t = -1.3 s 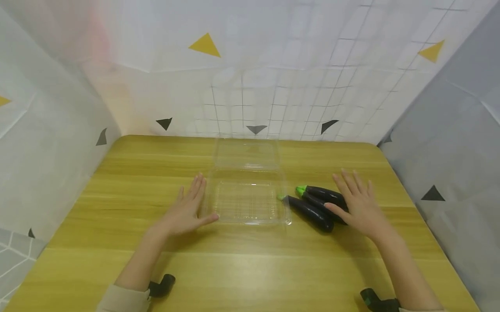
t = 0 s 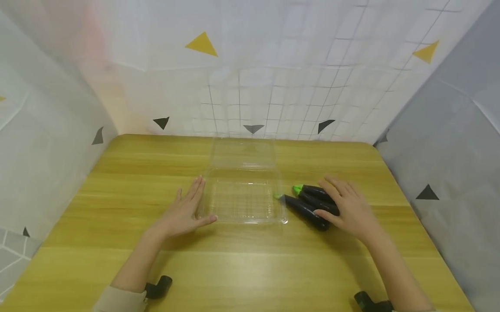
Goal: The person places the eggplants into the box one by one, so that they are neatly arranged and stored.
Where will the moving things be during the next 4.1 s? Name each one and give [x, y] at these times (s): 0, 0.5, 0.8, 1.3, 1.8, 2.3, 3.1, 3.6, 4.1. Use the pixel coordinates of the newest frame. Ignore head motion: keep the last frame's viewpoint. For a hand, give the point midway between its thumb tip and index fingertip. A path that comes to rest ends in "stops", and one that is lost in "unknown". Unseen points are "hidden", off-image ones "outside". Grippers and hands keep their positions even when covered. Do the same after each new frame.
dark purple eggplant: [305, 211] [305, 211] [305, 211] [305, 211] [305, 210] [304, 211] [310, 199] [311, 185] [294, 182]
right hand: [322, 197] [314, 208] [312, 211] [312, 216] [311, 215] [311, 216] [327, 203] [327, 190] [310, 187]

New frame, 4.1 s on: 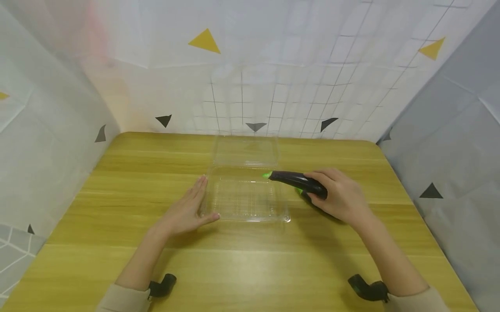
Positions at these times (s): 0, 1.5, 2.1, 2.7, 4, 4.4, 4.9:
dark purple eggplant: [298, 181] [265, 178] [252, 178] [245, 182] stops
right hand: [313, 185] [280, 181] [266, 181] [257, 184] [257, 184] [257, 184] [263, 184]

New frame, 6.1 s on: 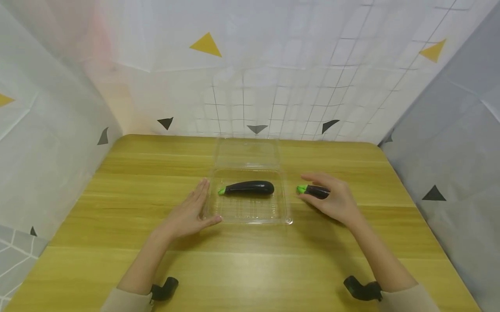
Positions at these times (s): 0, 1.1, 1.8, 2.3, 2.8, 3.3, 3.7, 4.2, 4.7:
dark purple eggplant: [331, 209] [331, 209] [331, 209] [329, 207] [327, 207] [327, 201] [325, 194] [318, 189] [308, 186]
right hand: [307, 189] [331, 200] [338, 208] [337, 212] [336, 213] [339, 208] [338, 201] [330, 196] [320, 192]

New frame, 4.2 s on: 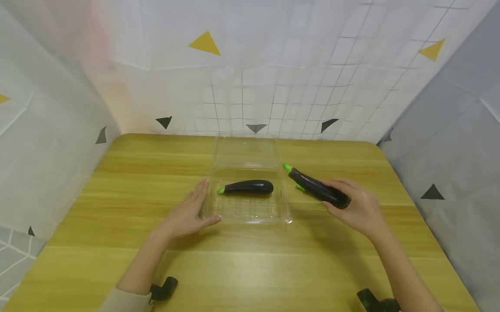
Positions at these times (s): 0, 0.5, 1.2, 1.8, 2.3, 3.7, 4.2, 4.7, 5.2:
dark purple eggplant: [318, 188] [308, 185] [289, 187] [272, 187] [261, 190] [251, 198] stops
right hand: [329, 195] [320, 191] [302, 191] [284, 191] [272, 194] [265, 196] [288, 197] [312, 199] [332, 198]

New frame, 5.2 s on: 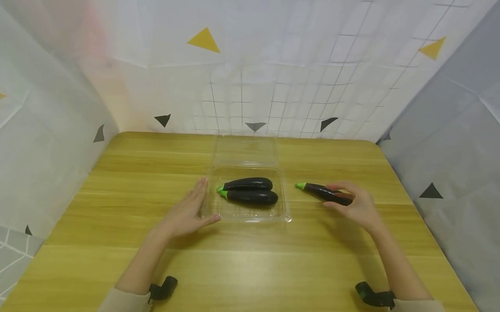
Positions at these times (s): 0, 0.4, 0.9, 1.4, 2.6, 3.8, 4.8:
dark purple eggplant: [327, 193] [327, 193] [327, 194] [328, 193] [318, 184] [269, 190] [254, 204]
right hand: [332, 197] [338, 195] [338, 197] [340, 198] [332, 189] [286, 194] [269, 206]

